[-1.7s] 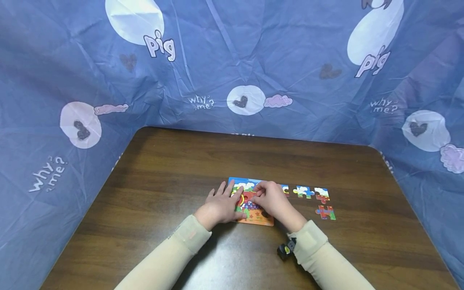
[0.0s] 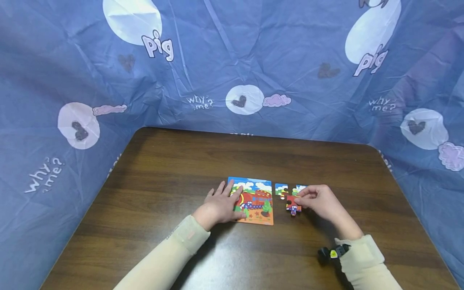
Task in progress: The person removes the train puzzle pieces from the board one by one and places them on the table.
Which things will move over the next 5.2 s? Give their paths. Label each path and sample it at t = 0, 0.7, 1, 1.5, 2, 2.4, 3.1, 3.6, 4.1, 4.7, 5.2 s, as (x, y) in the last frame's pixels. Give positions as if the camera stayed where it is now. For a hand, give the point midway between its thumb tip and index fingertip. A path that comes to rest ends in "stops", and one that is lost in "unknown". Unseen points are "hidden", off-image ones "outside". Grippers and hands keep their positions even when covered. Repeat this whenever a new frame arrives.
red center puzzle piece with blue wheel: (294, 206) (306, 211) stops
right hand: (291, 197) (302, 203) (301, 203) (300, 205) (302, 200) (297, 192) (273, 189) (261, 191) (244, 195) (237, 196) (237, 194)

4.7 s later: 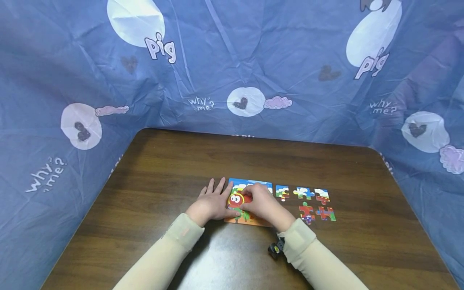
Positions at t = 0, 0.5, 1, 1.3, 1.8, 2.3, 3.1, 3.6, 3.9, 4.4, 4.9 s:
puzzle piece with train face: (236, 199) (237, 198) (236, 199) (239, 196) (258, 193) (281, 201) (283, 207) (284, 208) (284, 208) hidden hidden
right hand: (238, 199) (238, 196) (239, 194) (242, 192) (260, 190) (282, 196) (282, 203) (281, 204) (281, 203) (265, 206) (257, 211)

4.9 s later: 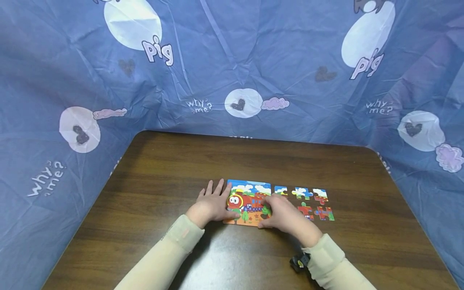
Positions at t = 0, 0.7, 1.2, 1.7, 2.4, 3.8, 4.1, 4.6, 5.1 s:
corner puzzle piece with tree and rock: (264, 215) (264, 215) (264, 215) (263, 216) (262, 217) (305, 223) (318, 228) (329, 235) (330, 235)
right hand: (255, 212) (255, 213) (255, 212) (255, 206) (258, 205) (297, 211) (309, 217) (321, 224) (324, 224)

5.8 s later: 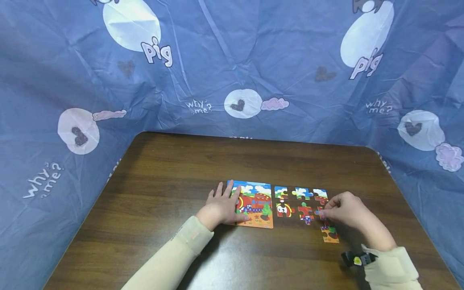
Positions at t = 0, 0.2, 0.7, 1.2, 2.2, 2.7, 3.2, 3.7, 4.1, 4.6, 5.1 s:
orange edge puzzle piece with green tree: (250, 218) (250, 218) (250, 218) (250, 218) (250, 218) (247, 217) (247, 217) (250, 215) (269, 216) (293, 221) (303, 232)
right hand: (315, 211) (305, 206) (274, 205) (253, 210) (246, 214) (246, 208) (247, 209) (250, 210) (270, 211) (292, 215) (303, 225)

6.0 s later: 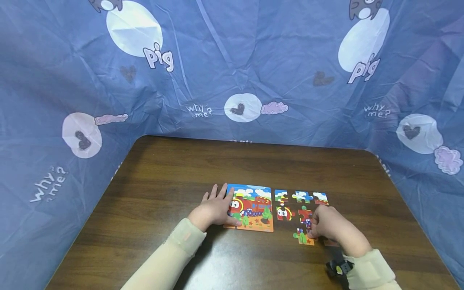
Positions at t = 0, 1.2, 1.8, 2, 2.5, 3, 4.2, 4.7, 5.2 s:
corner puzzle piece with green bush: hidden hidden hidden hidden (234, 219) (234, 219) (234, 218) (240, 217) (262, 217)
right hand: (305, 230) (273, 211) (253, 211) (248, 211) (241, 211) (237, 217) (236, 210) (241, 208) (263, 208)

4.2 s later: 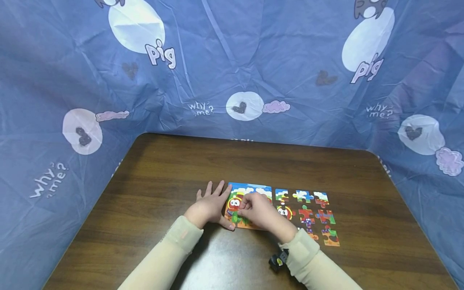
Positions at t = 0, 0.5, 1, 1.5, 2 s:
corner puzzle piece with green bush: (235, 217) (240, 215) (263, 216) (282, 228) hidden
right hand: (237, 209) (242, 207) (264, 207) (282, 218) unknown

